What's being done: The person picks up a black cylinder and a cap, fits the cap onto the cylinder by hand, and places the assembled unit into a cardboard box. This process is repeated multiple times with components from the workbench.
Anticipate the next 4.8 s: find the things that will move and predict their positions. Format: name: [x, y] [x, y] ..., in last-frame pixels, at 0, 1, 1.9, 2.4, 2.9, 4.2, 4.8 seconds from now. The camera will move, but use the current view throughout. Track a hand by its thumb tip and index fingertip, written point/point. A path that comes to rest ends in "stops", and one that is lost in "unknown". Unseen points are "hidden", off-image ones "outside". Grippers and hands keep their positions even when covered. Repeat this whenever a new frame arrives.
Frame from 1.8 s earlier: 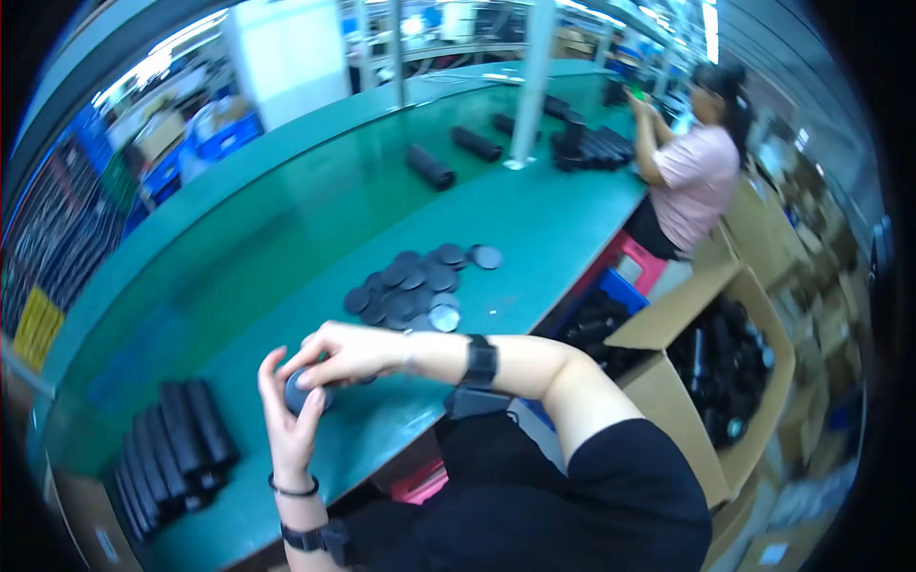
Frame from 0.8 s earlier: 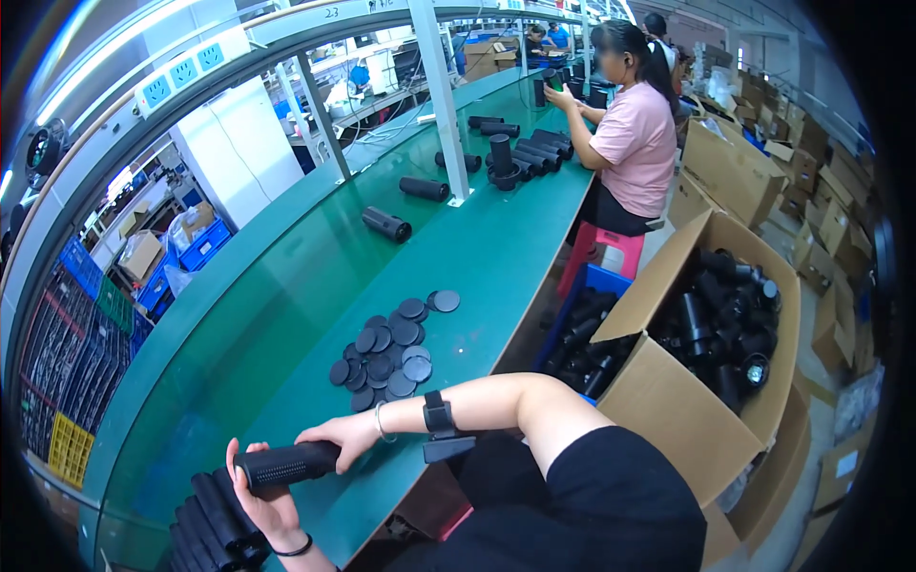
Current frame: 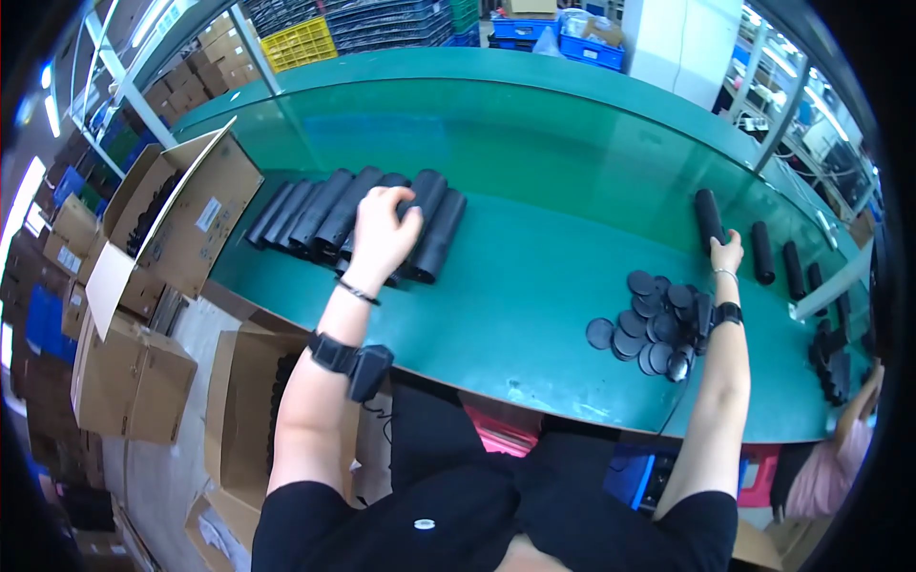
black cylinder with cap: [708, 220] [718, 252] stops
black cylinder: [388, 207] [535, 289] [532, 301] [539, 306] [527, 298] [553, 298] [546, 301]
round black cap: hidden [637, 269] [620, 304] [583, 346] [629, 300] [603, 294] [591, 299]
left hand: [419, 207]/[411, 194] [551, 311]/[540, 250] [541, 315]/[538, 270] [547, 340]/[535, 320] [541, 309]/[538, 243] [587, 340]/[585, 266] [601, 332]/[589, 271]
right hand: [712, 236]/[730, 228] [661, 257]/[624, 240] [630, 327]/[613, 259] [582, 377]/[567, 325] [657, 300]/[612, 260] [600, 327]/[602, 264] [600, 322]/[592, 274]

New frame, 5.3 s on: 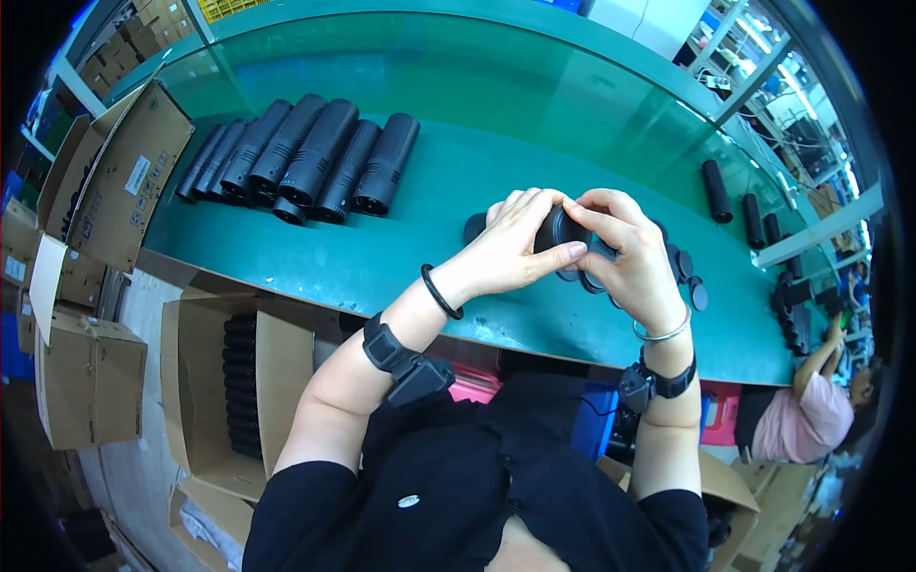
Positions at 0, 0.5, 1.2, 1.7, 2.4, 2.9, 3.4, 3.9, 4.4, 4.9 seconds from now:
black cylinder: [522, 230] [522, 229] [520, 230] [521, 231] [522, 233] [541, 228] [563, 233] [539, 240] [525, 232] [629, 149]
round black cap: [570, 229] [570, 229] [565, 228] [563, 232] [562, 236] [562, 231] [534, 222] [513, 230] [491, 211] [612, 111]
left hand: [581, 256]/[568, 206] [582, 256]/[569, 207] [578, 256]/[565, 207] [579, 258]/[566, 214] [580, 258]/[569, 217] [571, 248]/[566, 187] [557, 245]/[547, 170] [541, 244]/[519, 172] [513, 218]/[494, 152] [460, 185]/[467, 178]
right hand: [582, 259]/[570, 206] [580, 260]/[570, 207] [573, 262]/[562, 205] [570, 263]/[564, 210] [571, 266]/[562, 214] [572, 233]/[564, 198] [543, 218]/[522, 196] [531, 215]/[507, 207] [533, 231]/[521, 184] [637, 186]/[648, 169]

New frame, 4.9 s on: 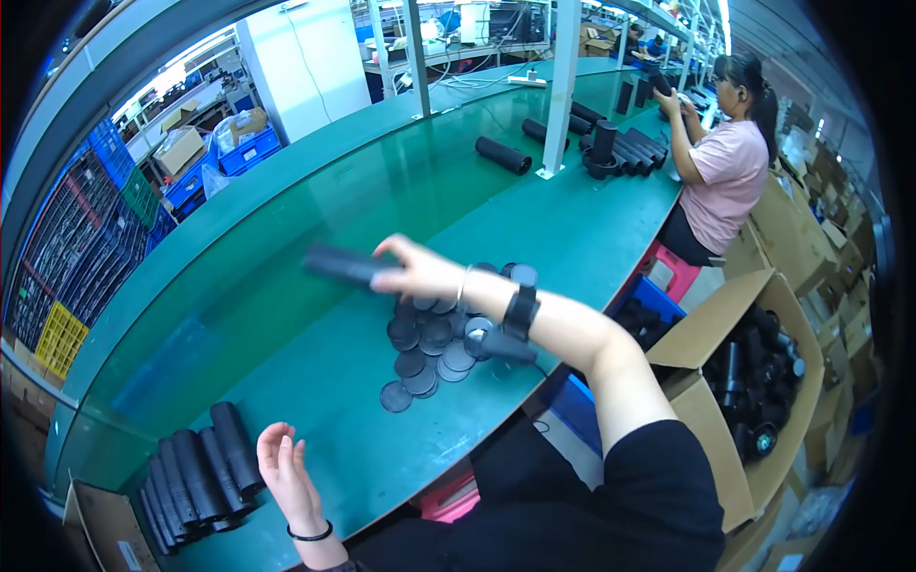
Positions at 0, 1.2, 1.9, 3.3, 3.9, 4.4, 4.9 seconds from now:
black cylinder: [351, 266] [503, 161] stops
black cylinder with ring mount: hidden hidden [760, 345] [432, 191] [387, 211] stops
left hand: [275, 437]/[277, 423] [289, 445]/[239, 402] [263, 431]/[225, 420] [415, 451]/[411, 441] [411, 453]/[408, 444] [403, 448]/[402, 443] [409, 449]/[410, 448]
right hand: [380, 289]/[381, 256] [417, 405]/[382, 383] [752, 350]/[755, 348] [429, 204]/[435, 136] [391, 204]/[398, 172] [754, 316]/[767, 304] [774, 330]/[782, 317]

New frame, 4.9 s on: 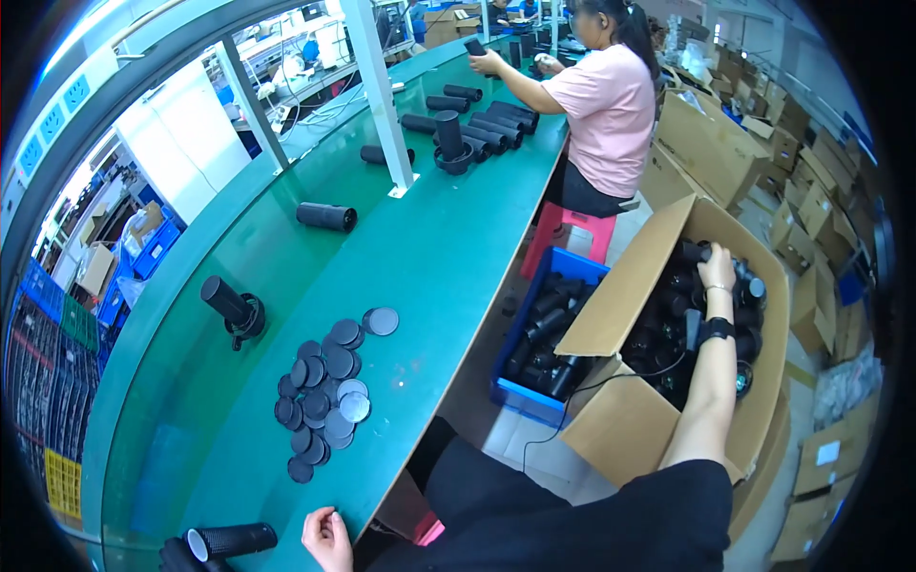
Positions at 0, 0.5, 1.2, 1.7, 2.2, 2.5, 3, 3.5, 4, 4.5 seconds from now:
black cylinder with ring mount: [696, 256] [324, 296] [173, 397] stops
black cylinder with ring mount: hidden hidden hidden hidden hidden hidden hidden hidden [441, 331] [260, 484]
black cylinder with ring mount: hidden hidden hidden hidden hidden hidden hidden hidden [472, 308] [308, 436]
left hand: [333, 513]/[333, 512] [351, 510]/[344, 504] [353, 512]/[347, 505] [350, 516]/[349, 513] [334, 520]/[332, 517] [331, 519]/[331, 517] [342, 519]/[337, 516] [347, 518]/[342, 515] [309, 502]/[307, 491] [289, 474]/[208, 433]
right hand: [705, 261]/[710, 243] [307, 307]/[273, 239] [155, 407]/[146, 385] [505, 277]/[498, 257] [750, 372]/[753, 367] [738, 360]/[741, 353] [695, 344]/[710, 333] [692, 314]/[698, 304] [494, 377]/[487, 350] [366, 481]/[329, 457]

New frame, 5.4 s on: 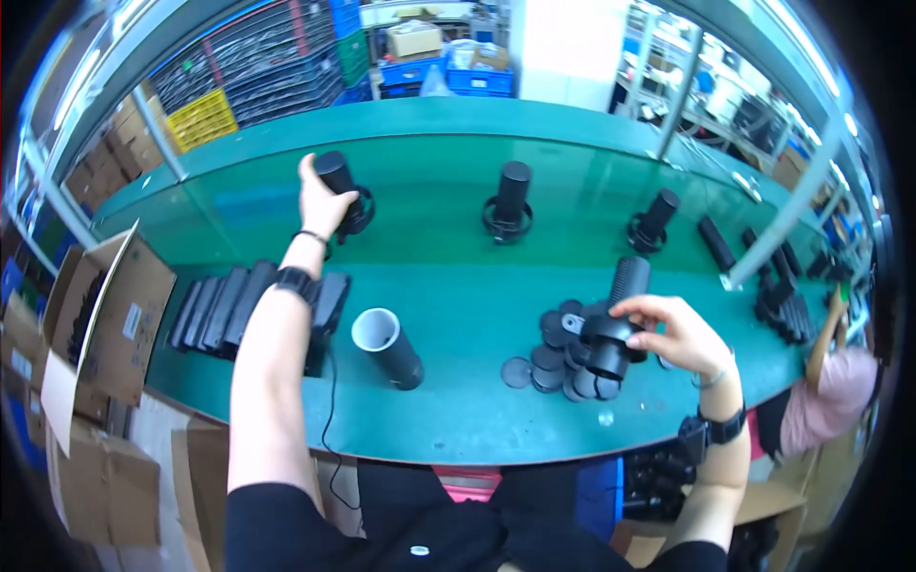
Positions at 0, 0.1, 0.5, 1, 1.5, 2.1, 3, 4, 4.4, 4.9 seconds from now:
black cylinder: [388, 349] [388, 349] [388, 349] [388, 349] [388, 349] [388, 349] [409, 350] [459, 390] [461, 388] [437, 371]
black cylinder with ring mount: [342, 193] [332, 191] [403, 235] stops
black cylinder with ring mount: [615, 322] [605, 318] [577, 300] [458, 195] [255, 174] [293, 207] [332, 232] stops
left hand: [349, 194]/[306, 152] [350, 196]/[311, 153] [346, 182]/[300, 150] [447, 206]/[440, 152] [266, 165]/[233, 156] [304, 202]/[273, 196] [424, 382]/[398, 321] [463, 421]/[447, 373] [463, 423]/[449, 381] [442, 402]/[428, 371]
right hand: [629, 347]/[616, 315] [622, 347]/[608, 314] [594, 342]/[576, 310] [495, 274]/[476, 264] [518, 443]/[513, 436] [501, 441]/[497, 437] [498, 429]/[494, 416] [476, 429]/[472, 410] [476, 428]/[471, 413] [510, 369]/[502, 340]

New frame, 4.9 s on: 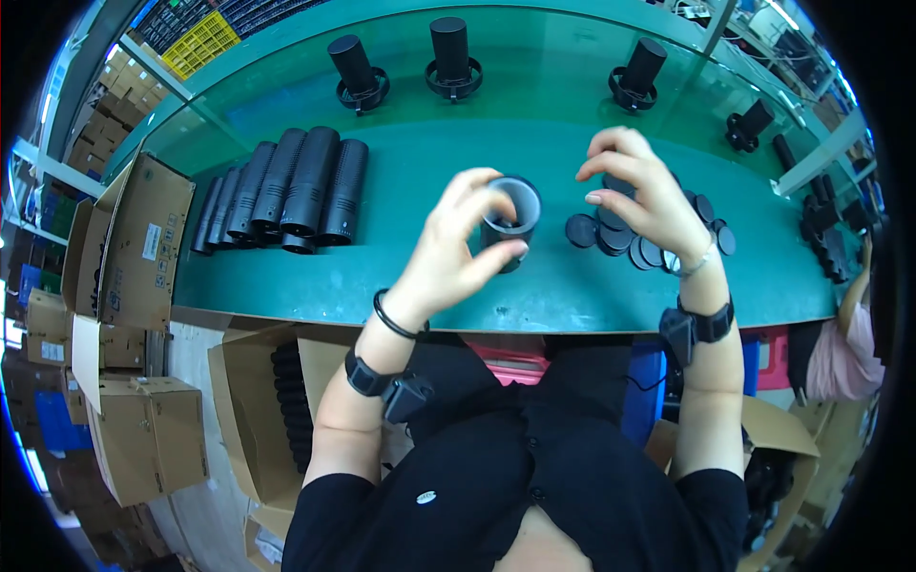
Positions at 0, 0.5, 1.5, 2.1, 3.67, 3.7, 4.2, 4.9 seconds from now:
black cylinder: [507, 222] [506, 213] [524, 208] [533, 226] [527, 226] [526, 224] [494, 185] [360, 94]
round black cap: [581, 230] [576, 220] [614, 183] [582, 222] [564, 224] [563, 221] [472, 150] [348, 73]
left hand: [521, 249]/[508, 209] [542, 221]/[505, 167] [556, 239]/[539, 165] [589, 269]/[573, 189] [586, 251]/[558, 164] [585, 249]/[559, 162] [415, 149]/[433, 119] [319, 195]/[266, 134]
right hand: [591, 218]/[582, 186] [582, 227]/[585, 203] [639, 179]/[595, 147] [591, 260]/[584, 195] [575, 224]/[551, 194] [575, 222]/[552, 192] [504, 248]/[491, 158] [357, 111]/[358, 91]

